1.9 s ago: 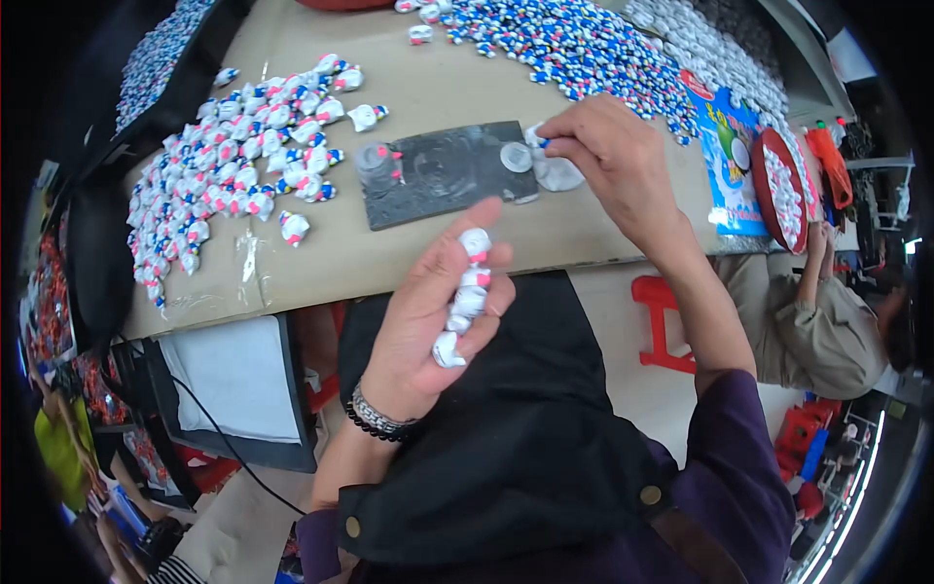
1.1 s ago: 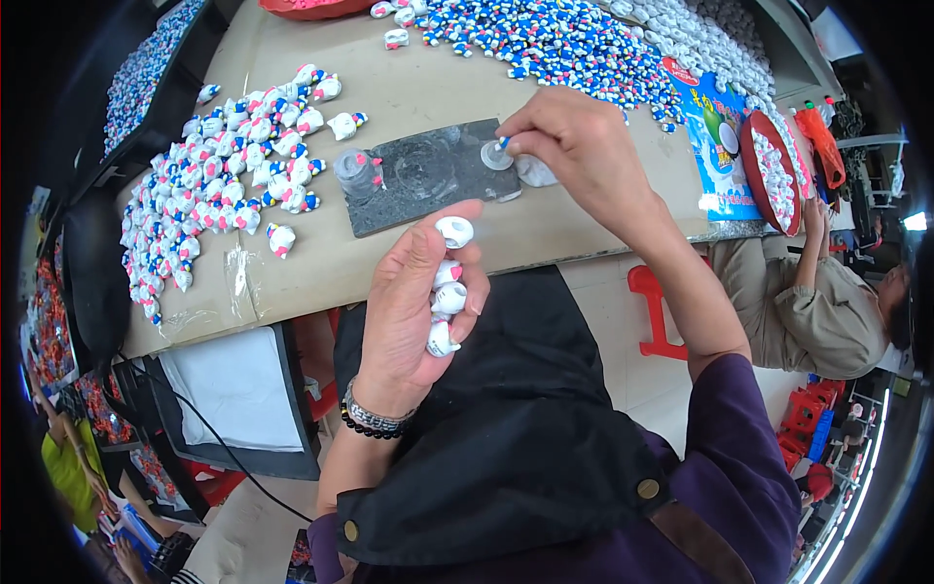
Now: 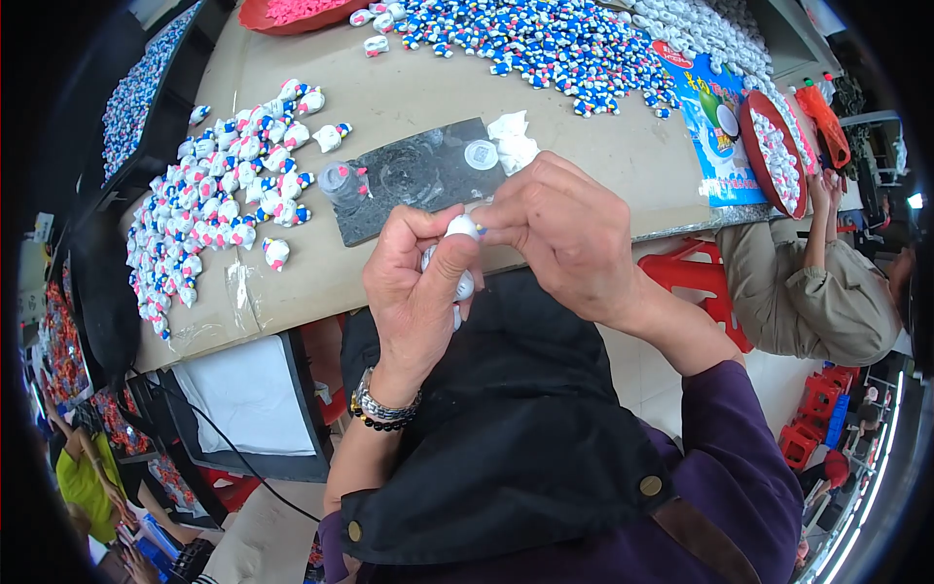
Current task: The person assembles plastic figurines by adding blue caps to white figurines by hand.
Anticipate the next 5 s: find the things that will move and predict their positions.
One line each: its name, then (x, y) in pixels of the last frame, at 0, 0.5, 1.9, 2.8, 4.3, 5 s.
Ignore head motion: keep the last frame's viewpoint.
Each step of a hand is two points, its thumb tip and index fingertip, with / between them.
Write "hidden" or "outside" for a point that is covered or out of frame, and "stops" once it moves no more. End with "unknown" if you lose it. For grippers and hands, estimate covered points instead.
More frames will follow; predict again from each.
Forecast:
bunch of white figurine heads: (455, 285) (369, 249) (431, 311) (475, 308) (444, 298) (462, 319)
small blue figurine cap: (480, 229) (401, 190) hidden hidden hidden hidden
small blue figurine cap: hidden hidden (549, 103) (505, 233) (510, 130) (479, 215)
left hand: (465, 233)/(459, 223) (394, 207)/(379, 177) (413, 245)/(444, 238) (478, 219)/(506, 248) (437, 222)/(469, 210) (450, 225)/(463, 206)
right hand: (491, 229)/(491, 214) (417, 182)/(408, 161) (554, 106)/(542, 93) (520, 229)/(507, 216) (523, 126)/(524, 119) (496, 212)/(498, 199)

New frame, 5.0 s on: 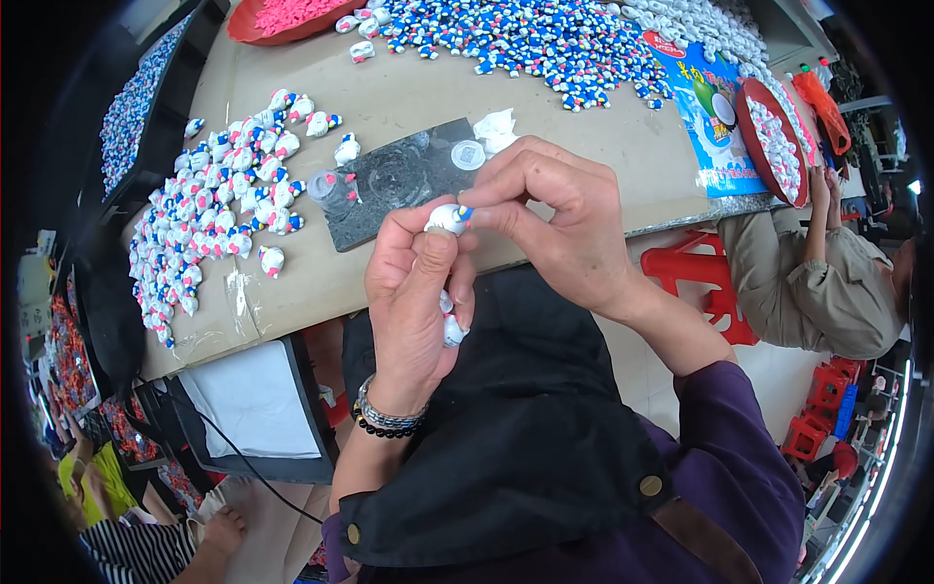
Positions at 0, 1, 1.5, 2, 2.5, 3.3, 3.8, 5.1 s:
bunch of white figurine heads: (450, 318) hidden hidden (444, 319) (417, 311) (445, 310) (457, 312) (266, 362)
small blue figurine cap: hidden (568, 102) (573, 99) (520, 133) (473, 151) (462, 160) (455, 208) hidden
left hand: (433, 227)/(448, 206) (204, 177)/(201, 174) (220, 176)/(209, 171) (454, 249)/(480, 235) (402, 234)/(449, 210) (427, 209)/(452, 188) (441, 222)/(451, 204) (206, 298)/(229, 275)
right hand: (479, 211)/(479, 199) (574, 110)/(575, 94) (575, 107)/(561, 91) (526, 128)/(517, 122) (483, 146)/(491, 136) (475, 154)/(479, 152) (461, 210)/(475, 205) (541, 78)/(524, 70)

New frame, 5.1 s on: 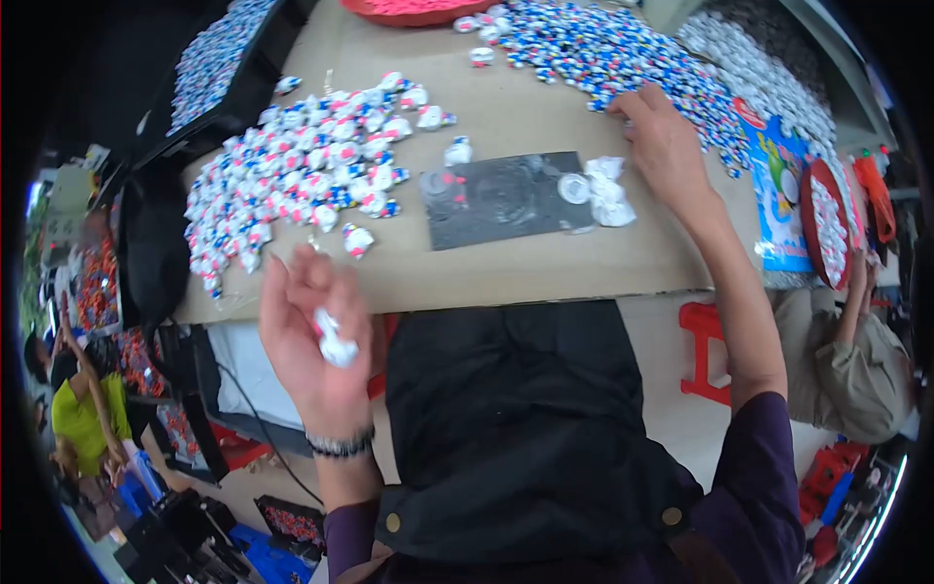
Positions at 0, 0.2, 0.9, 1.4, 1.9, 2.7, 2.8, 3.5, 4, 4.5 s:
bunch of white figurine heads: (334, 339) (486, 391) (547, 324) (533, 300) (516, 303) (547, 306) hidden hidden hidden (428, 313)
small blue figurine cap: hidden (624, 130) (626, 171) (585, 181) (572, 190) (576, 236) (569, 247) (324, 240) hidden hidden
small blue figurine cap: hidden hidden hidden hidden hidden hidden hidden hidden (640, 119) (644, 154)
left hand: (283, 260)/(314, 244) (479, 314)/(504, 333) (530, 282)/(572, 288) (512, 256)/(554, 243) (497, 257)/(534, 235) (553, 250)/(562, 229) (557, 259)/(558, 236) (319, 257)/(312, 243) (268, 245)/(232, 250) (455, 277)/(449, 260)
right hand: (642, 128)/(629, 116) (638, 131)/(626, 121) (633, 166)/(626, 160) (597, 177)/(599, 167) (588, 180)/(586, 174) (584, 235)/(587, 234) (578, 244)/(588, 243) (643, 165)/(636, 135) (651, 124)/(642, 114) (642, 165)/(644, 138)

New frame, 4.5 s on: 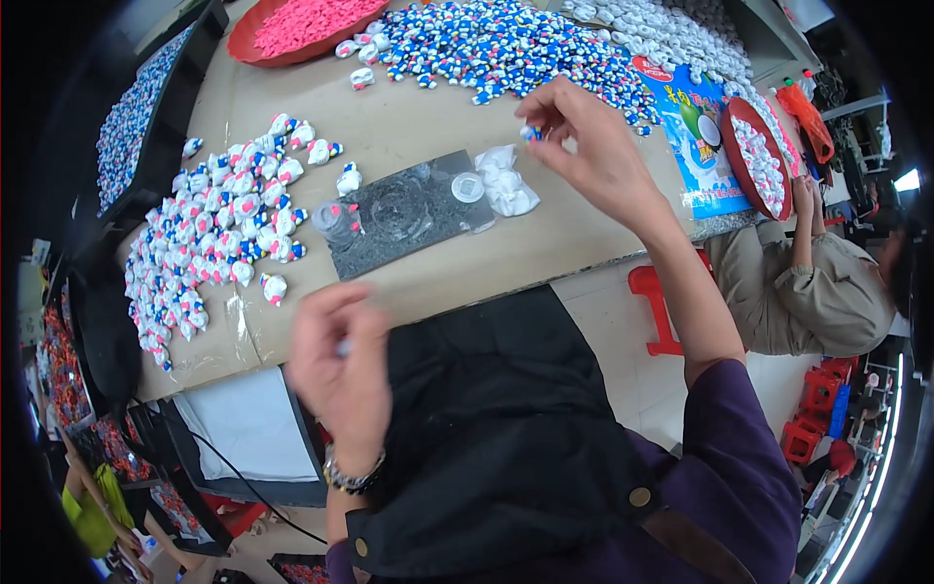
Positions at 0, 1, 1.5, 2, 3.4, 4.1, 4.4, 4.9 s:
bunch of white figurine heads: (343, 347) (451, 294) (433, 289) (438, 271) (216, 312) hidden hidden hidden
small blue figurine cap: (531, 133) (465, 185) (466, 170) (463, 237) (221, 300) hidden hidden hidden
bunch of white figurine heads: (363, 51) (363, 51) (363, 51) (363, 51) (363, 51) (363, 51) (360, 62) (377, 68)
left hand: (360, 306)/(351, 291) (445, 292)/(444, 267) (427, 302)/(434, 259) (445, 288)/(430, 242) (220, 318)/(204, 312) (342, 114)/(304, 83) (384, 103)/(329, 62) (408, 91)/(366, 50)
right hand: (532, 144)/(527, 117) (482, 178)/(479, 173) (484, 166)/(478, 158) (477, 232)/(474, 216) (519, 105)/(506, 91) (386, 32)/(365, 32) (387, 38)/(360, 35) (382, 13)/(372, 4)

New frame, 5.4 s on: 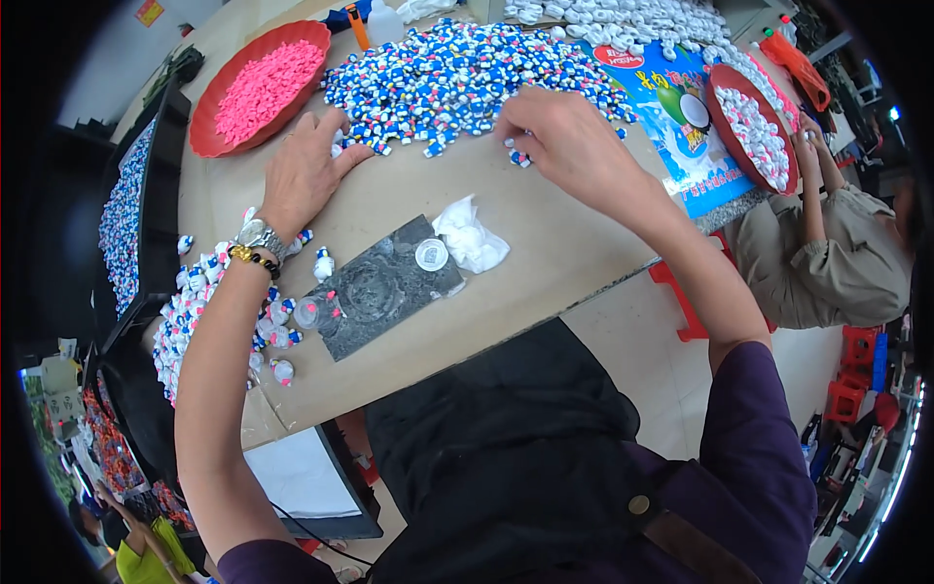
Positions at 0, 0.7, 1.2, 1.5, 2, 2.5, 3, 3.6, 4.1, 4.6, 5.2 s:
bunch of white figurine heads: (339, 143) (350, 428) (459, 398) (454, 399) (436, 403) (433, 407) (432, 374) (439, 369) (421, 386) (206, 360) (408, 414)
small blue figurine cap: (512, 145) (546, 170) (464, 338) (458, 338) (436, 249) (434, 247) (442, 247) (435, 314) (427, 340) hidden hidden
small blue figurine cap: hidden hidden hidden hidden hidden hidden hidden hidden hidden (429, 154) (428, 316)
left hand: (366, 151)/(340, 131) (325, 369)/(360, 365) (438, 339)/(469, 347) (425, 343)/(466, 349) (399, 360)/(442, 359) (410, 367)/(439, 353) (389, 333)/(424, 307) (398, 330)/(416, 296) (405, 353)/(405, 314) (205, 329)/(201, 319) (383, 363)/(416, 345)
right hand: (521, 135)/(512, 131) (562, 170)/(545, 162) (469, 336)/(460, 325) (472, 332)/(466, 327) (452, 233)/(448, 231) (448, 235)/(445, 230) (450, 246)/(448, 237) (448, 311)/(448, 305) (435, 329)/(447, 337) (439, 156)/(436, 147) (439, 327)/(433, 301)

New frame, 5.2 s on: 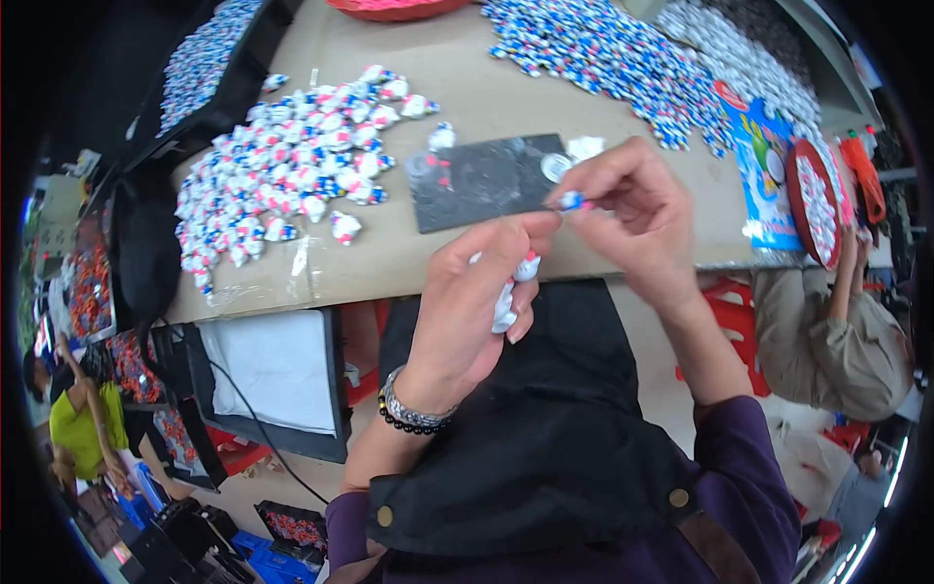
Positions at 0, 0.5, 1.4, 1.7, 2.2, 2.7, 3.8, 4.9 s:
bunch of white figurine heads: (511, 289) (524, 291) (321, 200) (278, 183) (271, 130) (264, 121) (486, 279) (527, 261)
small blue figurine cap: (571, 200) (563, 255) (663, 171) (669, 165) (669, 163) (586, 159) (572, 148) (556, 201)
white figurine with blue cap: hidden hidden (308, 155) (308, 163) (302, 101) (328, 68) stops
left hand: (511, 224)/(537, 228) (555, 243)/(545, 267) (310, 165)/(303, 142) (309, 172)/(303, 157) (300, 117)/(291, 103) (262, 74)/(282, 60) (472, 236)/(501, 208) (497, 196)/(532, 183)
right hand: (574, 215)/(585, 187) (576, 255)/(574, 241) (663, 177)/(680, 167) (668, 168)/(683, 161) (671, 169)/(686, 160) (601, 161)/(606, 150) (585, 155)/(590, 149) (564, 207)/(579, 202)

